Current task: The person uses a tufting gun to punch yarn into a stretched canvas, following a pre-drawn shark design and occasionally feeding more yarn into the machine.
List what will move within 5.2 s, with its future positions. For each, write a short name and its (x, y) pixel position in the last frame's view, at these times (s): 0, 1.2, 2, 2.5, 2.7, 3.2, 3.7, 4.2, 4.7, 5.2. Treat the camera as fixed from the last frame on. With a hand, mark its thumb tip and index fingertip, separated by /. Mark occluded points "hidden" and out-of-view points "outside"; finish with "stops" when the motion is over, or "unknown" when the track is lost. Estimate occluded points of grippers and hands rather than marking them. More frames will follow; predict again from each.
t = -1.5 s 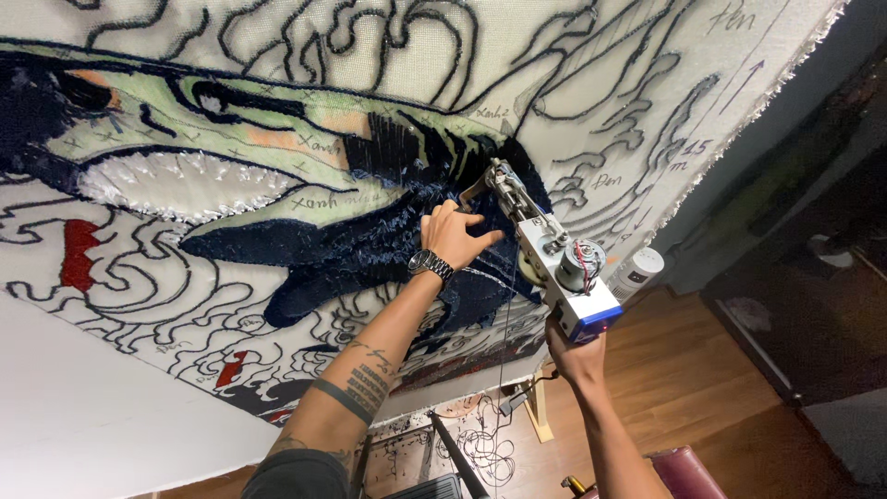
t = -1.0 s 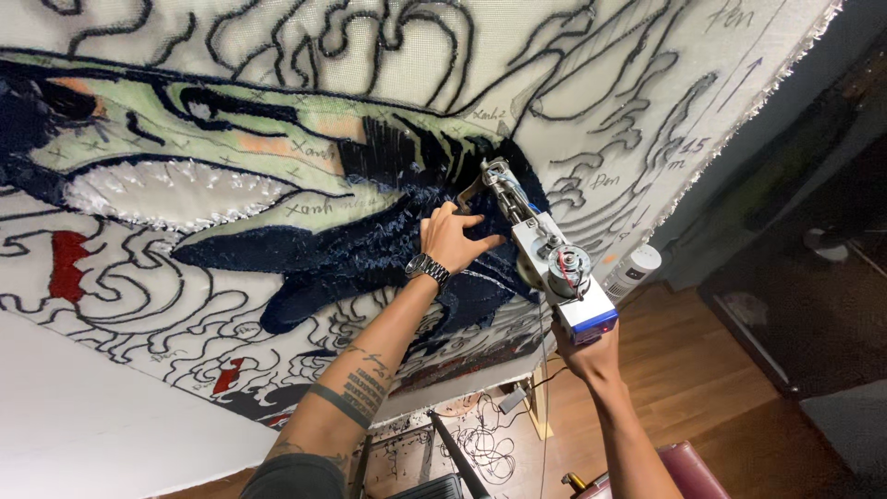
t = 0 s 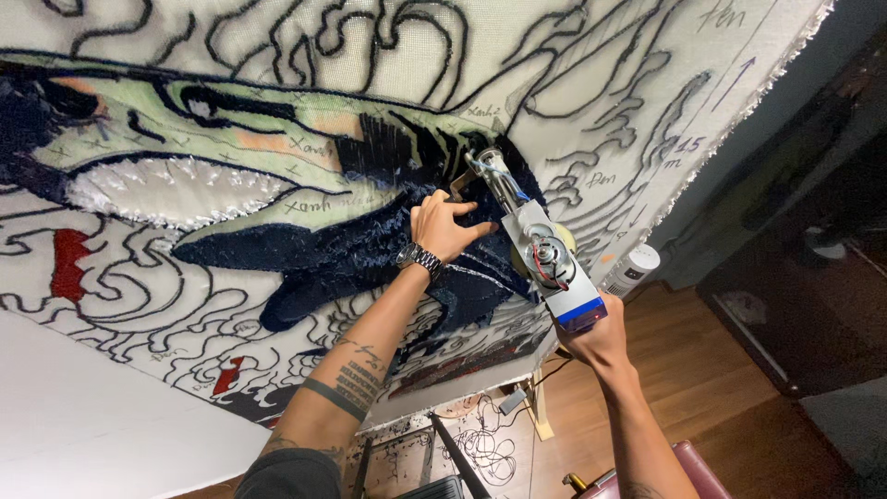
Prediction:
tufting gun with blue handle: (538, 247) (562, 242) (617, 277) (610, 276) (604, 272) (580, 260) (553, 255) (547, 253) stops
left hand: (490, 232)/(475, 207) (517, 235)/(500, 211) (547, 263)/(538, 261) (543, 267)/(535, 266) (542, 265)/(534, 264) (534, 251)/(525, 243) (501, 241)/(489, 227) (502, 239)/(481, 221) (500, 239)/(478, 216) (499, 236)/(477, 213)
right hand: (558, 315)/(576, 319) (566, 308)/(574, 303) (611, 348)/(611, 343) (604, 343)/(601, 344) (600, 336)/(600, 338) (579, 323)/(580, 323) (560, 325)/(568, 312) (557, 319)/(569, 306) (556, 317)/(568, 310) (558, 317)/(572, 315)

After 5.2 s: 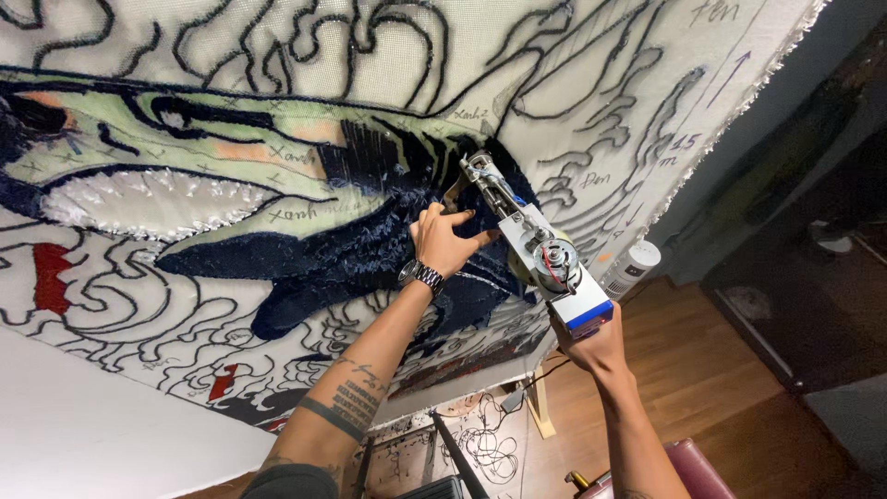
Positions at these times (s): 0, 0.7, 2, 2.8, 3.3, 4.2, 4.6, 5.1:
tufting gun with blue handle: (539, 251) (541, 247) (612, 297) (573, 273) (611, 295) (567, 286) (567, 287) (586, 293)
left hand: (494, 237)/(472, 214) (492, 234)/(470, 212) (542, 276)/(536, 277) (512, 260)/(506, 259) (475, 219)/(465, 235) (456, 175)/(440, 198) (457, 184)/(441, 200) (459, 211)/(459, 197)
right hand: (554, 320)/(569, 317) (552, 311)/(566, 305) (609, 370)/(600, 335) (569, 348)/(567, 337) (595, 369)/(602, 373) (562, 362)/(562, 351) (563, 363)/(560, 348) (584, 369)/(582, 353)

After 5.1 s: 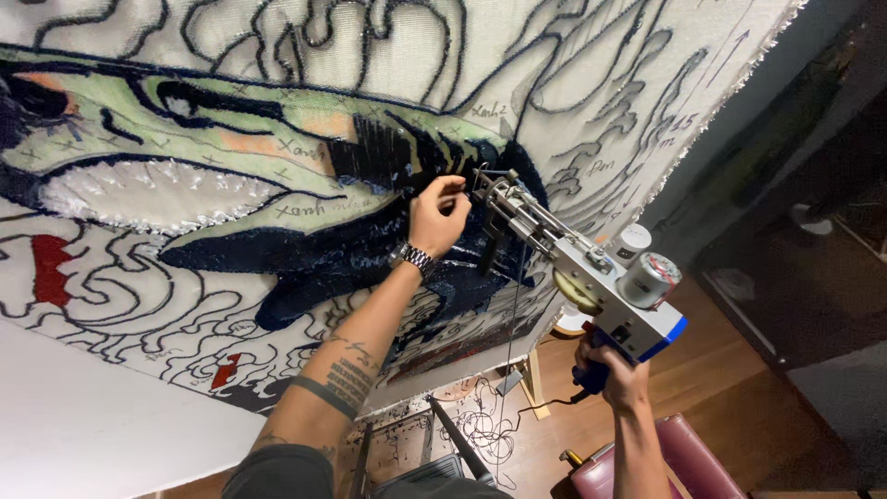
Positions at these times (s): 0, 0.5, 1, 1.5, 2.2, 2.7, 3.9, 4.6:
tufting gun with blue handle: (592, 277) (601, 279) (602, 278) (594, 277) (597, 274) (608, 276) (611, 277) (604, 274)
left hand: (465, 196)/(465, 182) (478, 207)/(479, 181) (473, 190)/(484, 192) (492, 221)/(498, 231) (482, 220)/(490, 239) (475, 194)/(479, 192) (467, 198)/(473, 200) (503, 250)/(498, 260)
right hand: (590, 351)/(588, 335) (604, 357)/(607, 339) (606, 360)/(603, 339) (608, 351)/(587, 326) (619, 351)/(583, 320) (630, 356)/(592, 319) (631, 363)/(609, 339) (608, 359)/(610, 346)

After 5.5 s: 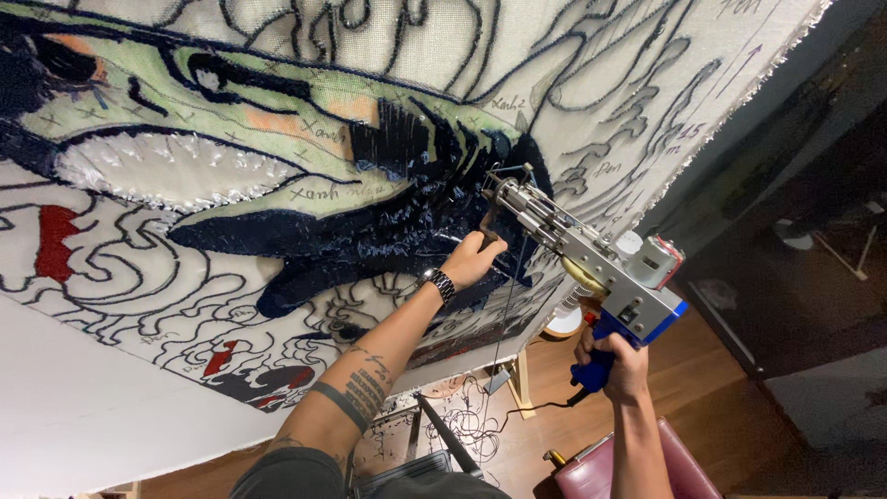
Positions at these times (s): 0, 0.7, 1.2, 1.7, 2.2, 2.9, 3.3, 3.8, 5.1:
tufting gun with blue handle: (599, 269) (552, 262) (557, 264) (553, 258) (555, 257) (559, 250) (556, 250) (550, 245) (552, 238)
left hand: (505, 247)/(501, 253) (468, 225)/(458, 237) (468, 223)/(456, 235) (468, 218)/(456, 231) (466, 214)/(455, 227) (471, 210)/(459, 223) (471, 208)/(459, 222) (467, 208)/(460, 216) (466, 198)/(459, 209)
right hand: (593, 346)/(593, 310) (536, 328)/(539, 331) (537, 321)/(541, 314) (537, 314)/(541, 311) (535, 313)/(536, 316) (543, 313)/(541, 321) (553, 316)/(556, 315) (554, 309)/(563, 304) (552, 306)/(557, 301)

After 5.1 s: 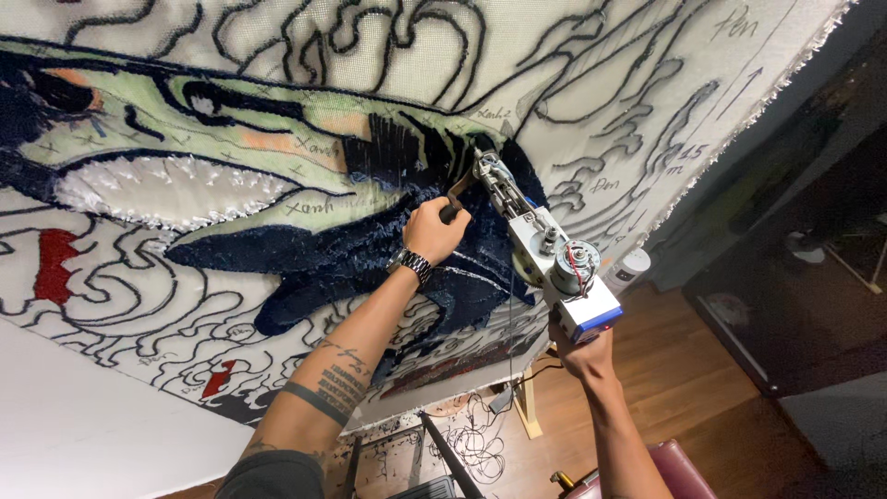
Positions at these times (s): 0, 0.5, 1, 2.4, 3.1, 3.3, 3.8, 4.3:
tufting gun with blue handle: (550, 255) (546, 253) (575, 258) (605, 285) (582, 267) (579, 265) (602, 291) (599, 283)
left hand: (464, 215)/(456, 227) (462, 213)/(455, 224) (494, 230)/(473, 214) (533, 273)/(527, 272) (520, 256)/(515, 253) (518, 255)/(513, 252) (531, 269)/(526, 268) (530, 266)/(524, 265)
right hand: (552, 324)/(557, 319) (548, 324)/(561, 305) (565, 324)/(568, 312) (603, 370)/(602, 360) (576, 345)/(574, 329) (573, 343)/(572, 326) (599, 367)/(593, 347) (596, 361)/(593, 345)

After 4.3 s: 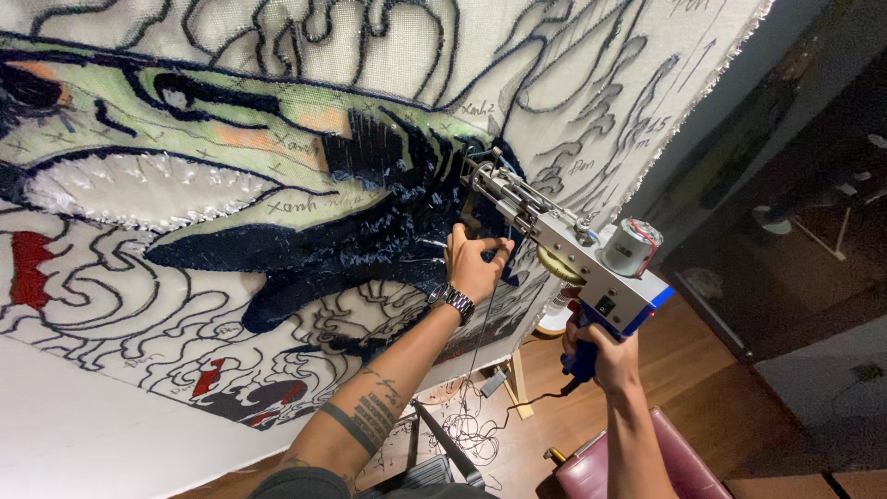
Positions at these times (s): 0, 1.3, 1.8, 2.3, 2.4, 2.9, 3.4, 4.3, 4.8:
tufting gun with blue handle: (577, 258) (547, 236) (533, 231) (539, 229) (540, 229) (539, 228) (541, 224) (580, 242) (600, 266)
left hand: (510, 247)/(505, 246) (481, 219)/(467, 208) (474, 216)/(456, 201) (483, 213)/(457, 196) (482, 213)/(456, 197) (483, 209)/(455, 191) (484, 210)/(458, 192) (511, 228)/(503, 226) (525, 242)/(522, 241)
right hand: (575, 332)/(572, 316) (535, 302)/(544, 294) (534, 302)/(534, 307) (539, 299)/(542, 304) (538, 299)/(542, 303) (541, 295)/(542, 297) (539, 292)/(541, 297) (566, 314)/(568, 316) (599, 335)/(592, 313)

